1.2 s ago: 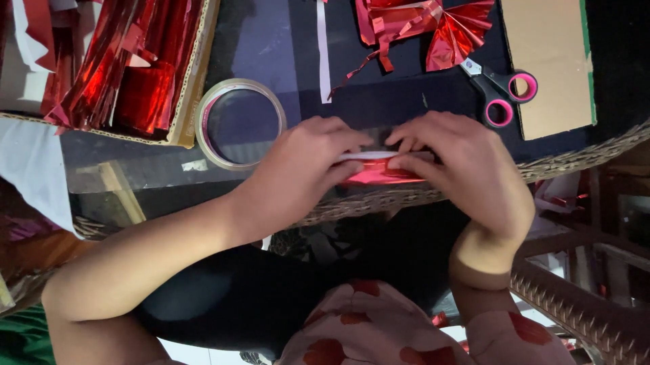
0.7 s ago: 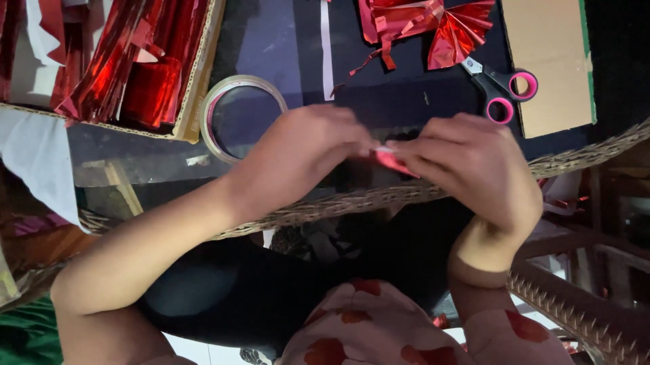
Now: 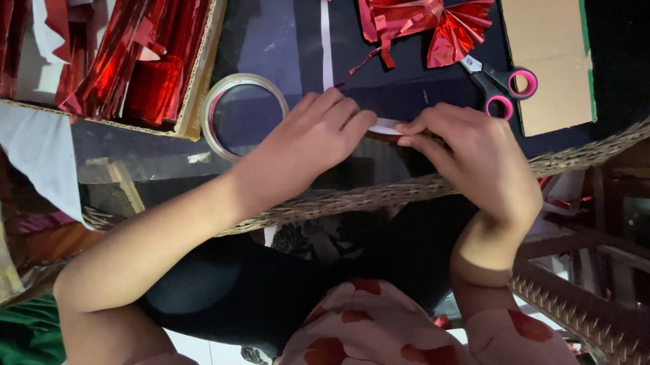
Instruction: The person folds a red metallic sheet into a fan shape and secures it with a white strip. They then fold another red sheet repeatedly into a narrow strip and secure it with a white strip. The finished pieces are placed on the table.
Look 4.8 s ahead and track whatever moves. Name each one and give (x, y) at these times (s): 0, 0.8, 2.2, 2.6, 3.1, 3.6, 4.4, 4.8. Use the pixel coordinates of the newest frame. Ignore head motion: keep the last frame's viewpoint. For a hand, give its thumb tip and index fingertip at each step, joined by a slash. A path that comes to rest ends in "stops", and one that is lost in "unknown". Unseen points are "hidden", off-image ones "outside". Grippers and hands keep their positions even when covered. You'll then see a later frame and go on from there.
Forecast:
pleated red and white foil strip: (384, 127) (379, 123) (381, 115) (384, 124) (386, 132) (384, 128) (377, 126) (359, 112)
left hand: (312, 128)/(366, 120) (322, 142)/(349, 131) (354, 132)/(348, 131) (361, 138)/(382, 100) (384, 152)/(375, 105) (370, 140)/(374, 107) (358, 124)/(382, 91) (350, 73)/(335, 34)
right hand: (404, 137)/(410, 136) (399, 133)/(401, 123) (396, 121)/(398, 100) (396, 142)/(387, 105) (398, 166)/(386, 116) (403, 137)/(393, 124) (407, 137)/(391, 107) (374, 142)/(370, 126)

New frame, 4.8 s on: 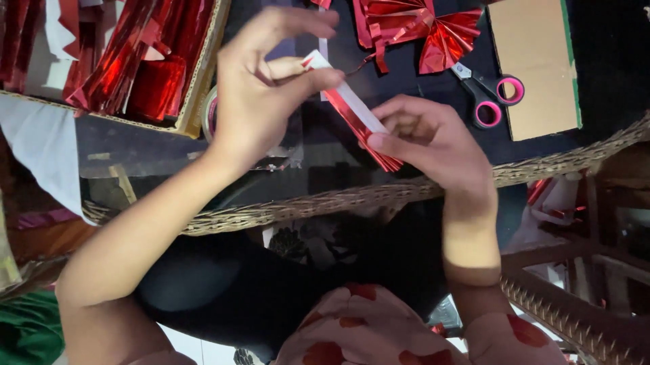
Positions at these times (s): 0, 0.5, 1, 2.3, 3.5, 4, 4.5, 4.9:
pleated red and white foil strip: (353, 112) (342, 84) (371, 110) (387, 147) (381, 124) (375, 140) (378, 157) (383, 146)
left hand: (345, 74)/(330, 36) (333, 74)/(345, 64) (369, 133)/(393, 94) (382, 174)/(416, 125) (360, 141)/(394, 98) (343, 152)/(407, 118) (370, 186)/(406, 149) (372, 170)/(410, 130)
right hand: (368, 142)/(364, 127) (352, 120)/(375, 117) (412, 86)/(419, 47) (404, 109)/(427, 87) (413, 94)/(412, 80) (416, 112)/(415, 103) (412, 118)/(411, 109) (411, 101)/(427, 58)

